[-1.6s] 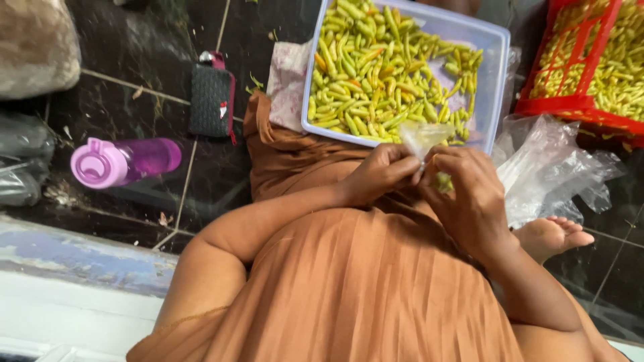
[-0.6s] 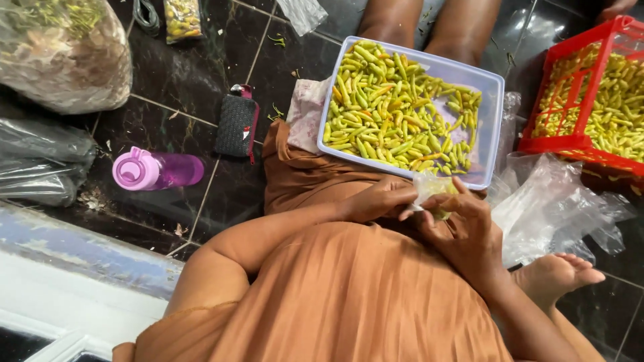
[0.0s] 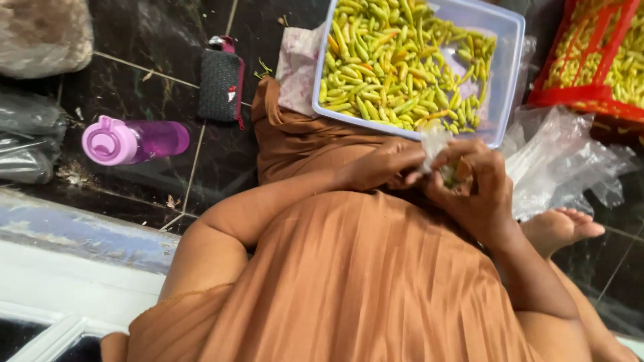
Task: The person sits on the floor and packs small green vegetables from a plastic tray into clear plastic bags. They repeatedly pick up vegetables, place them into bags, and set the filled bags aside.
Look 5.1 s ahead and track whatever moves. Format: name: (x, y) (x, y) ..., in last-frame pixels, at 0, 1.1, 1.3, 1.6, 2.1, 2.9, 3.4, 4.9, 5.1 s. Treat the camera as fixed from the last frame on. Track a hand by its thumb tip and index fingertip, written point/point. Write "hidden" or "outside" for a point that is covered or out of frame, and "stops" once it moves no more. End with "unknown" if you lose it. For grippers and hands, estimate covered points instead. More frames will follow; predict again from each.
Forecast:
small clear plastic bag of chilies: (445, 161) (443, 148) (437, 132) (431, 134) (419, 139) (250, 5) outside hidden hidden
left hand: (429, 155)/(412, 186) (432, 146)/(423, 176) (422, 131)/(423, 161) (411, 130)/(406, 150) (408, 129)/(405, 164) (247, 50)/(276, 43) (263, 33)/(281, 15) (270, 61)/(274, 41) (299, 66)/(292, 48)
right hand: (431, 169)/(458, 183) (446, 154)/(461, 161) (429, 136)/(460, 158) (414, 144)/(453, 169) (423, 150)/(459, 174) (294, 25)/(311, 11) outside outside (311, 21)/outside

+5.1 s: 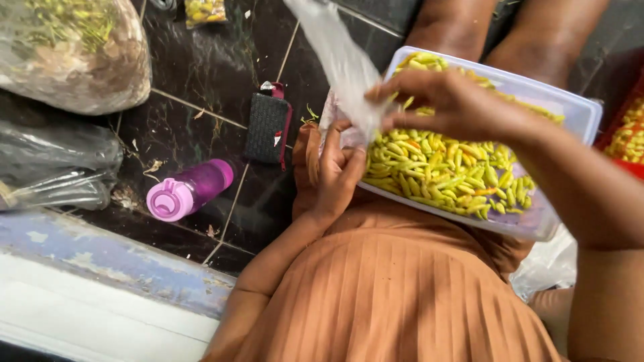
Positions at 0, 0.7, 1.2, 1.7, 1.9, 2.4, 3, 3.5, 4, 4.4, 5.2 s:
long clear plastic bag: (340, 65) (381, 154) (383, 187) (403, 184) (398, 183) (414, 175) (426, 155) (409, 153) (401, 156) (399, 151) (397, 161)
handful of green chilies: hidden hidden hidden hidden (467, 170) (548, 181) (523, 185) (495, 174) hidden hidden hidden
handful of green chilies: hidden hidden hidden hidden hidden hidden hidden hidden (492, 171) (540, 178) (513, 169)
left hand: (362, 150)/(357, 131) (399, 186)/(401, 190) (435, 198)/(435, 205) (441, 188)/(432, 204) (442, 183)/(436, 196) (474, 185)/(470, 196) (485, 168)/(485, 184) (477, 166)/(475, 176) (473, 175)/(474, 182) (475, 169)/(475, 182) (481, 172)/(480, 182)
right hand: (385, 124)/(366, 95) (458, 177)/(455, 167) (472, 223)/(478, 207) (450, 147)/(465, 92) (444, 182)/(453, 142) (549, 198)/(539, 172) (537, 208)/(525, 179) (573, 173)/(565, 155) (475, 191)/(486, 158) (525, 198)/(522, 170) (508, 194)/(502, 149)

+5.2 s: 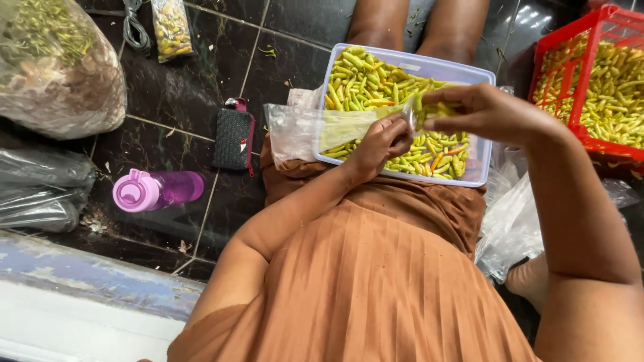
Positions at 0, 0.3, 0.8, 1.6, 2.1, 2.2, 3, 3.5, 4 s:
long clear plastic bag: (340, 127) (341, 128) (346, 120) (351, 114) (346, 114) (345, 113) (343, 111) (336, 113) (335, 111)
handful of green chilies: (431, 113) (435, 118) (425, 125) (424, 114) hidden hidden hidden hidden hidden
handful of green chilies: hidden hidden hidden hidden hidden hidden (452, 126) (463, 122) (432, 121)
left hand: (409, 124)/(410, 131) (411, 122)/(410, 132) (408, 119)/(412, 132) (401, 120)/(405, 127) (400, 122)/(395, 129) (396, 120)/(396, 128) (405, 115)/(407, 128) (404, 119)/(406, 133) (409, 122)/(404, 135)
right hand: (429, 129)/(422, 103) (452, 118)/(426, 106) (440, 120)/(435, 102) (458, 92)/(456, 81) (440, 129)/(432, 105) (440, 127)/(438, 120) (448, 141)/(444, 123) (471, 120)/(454, 100) (443, 119)/(425, 108)

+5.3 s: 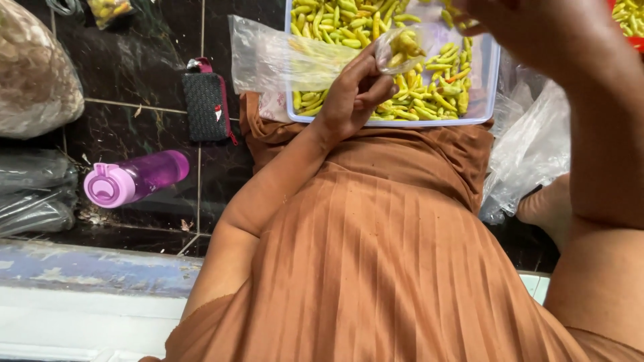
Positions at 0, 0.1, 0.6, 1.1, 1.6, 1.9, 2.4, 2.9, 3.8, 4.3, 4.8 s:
long clear plastic bag: (322, 62) (322, 63) (319, 62) (306, 58) (312, 62) (343, 86) (368, 42) (349, 43) (438, 51) (412, 28) (425, 37)
handful of green chilies: hidden hidden (441, 67) (420, 51) (423, 52) (461, 44) (467, 46) (446, 40) hidden hidden hidden
left hand: (382, 61)/(403, 48) (382, 63)/(395, 56) (382, 62)/(383, 68) (387, 59)/(393, 66) (408, 68)/(422, 64) (440, 76)/(456, 67) (430, 63)/(408, 76) (407, 65)/(378, 79) (421, 65)/(398, 81) (385, 50)/(377, 57) (396, 55)/(393, 63)
right hand: (457, 7)/(467, 24) (459, 53)/(469, 46) (426, 91)/(425, 63) (428, 66)/(404, 52) (426, 62)/(403, 43) (481, 51)/(445, 27) (494, 57)/(480, 24) (479, 35)/(469, 14) outside (412, 64)/(418, 16) (441, 72)/(443, 45)

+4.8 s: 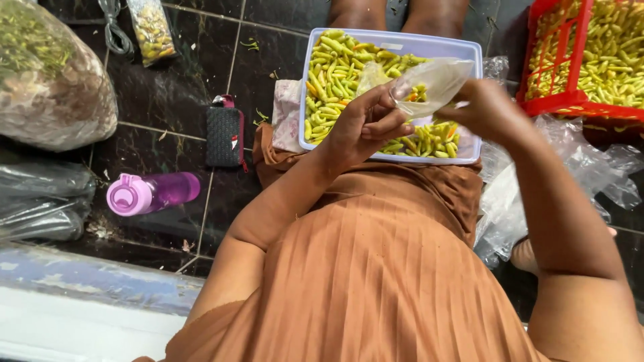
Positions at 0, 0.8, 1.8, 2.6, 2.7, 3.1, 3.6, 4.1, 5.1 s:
long clear plastic bag: (418, 85) (401, 84) (418, 81) (410, 82) (408, 83) (403, 85) (402, 88) (413, 80) (403, 54)
handful of green chilies: hidden (440, 76) (429, 75) (420, 81) (419, 80) hidden hidden hidden hidden
handful of green chilies: hidden hidden hidden (432, 115) (449, 101) (439, 71) (423, 84) (420, 77) hidden
left hand: (394, 98)/(392, 104) (399, 102)/(422, 93) (404, 88)/(430, 97) (397, 104)/(388, 108) (395, 95)/(379, 114) (398, 92)/(381, 119) (396, 95)/(386, 112) (397, 102)/(393, 109) (415, 110)/(435, 80)
right hand: (434, 117)/(435, 96) (429, 97)/(422, 75) (461, 39)/(458, 32) (423, 128)/(423, 114) (438, 115)/(436, 102) (441, 88)/(431, 77) (437, 90)/(424, 71) (443, 96)/(441, 84) unknown

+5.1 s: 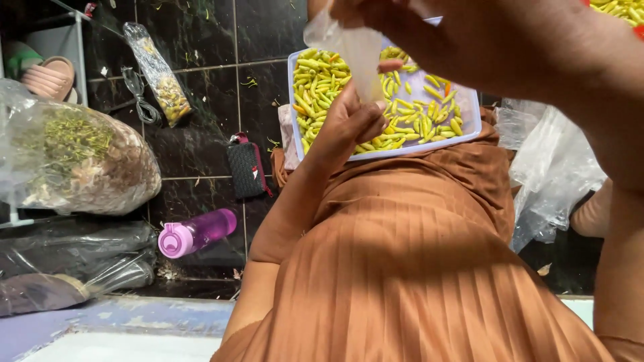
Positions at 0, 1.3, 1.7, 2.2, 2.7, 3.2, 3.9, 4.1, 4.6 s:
long clear plastic bag: (357, 55) (408, 121) (442, 71) (482, 149) (391, 127) (391, 127) (403, 125) (387, 129) (384, 112)
left hand: (383, 103)/(397, 68) (400, 128)/(410, 131) (441, 151)/(446, 142) (431, 165)/(453, 158) (377, 122)/(388, 133) (382, 122)/(389, 127) (390, 144)/(404, 137) (394, 153)/(407, 158) (387, 132)/(389, 149)

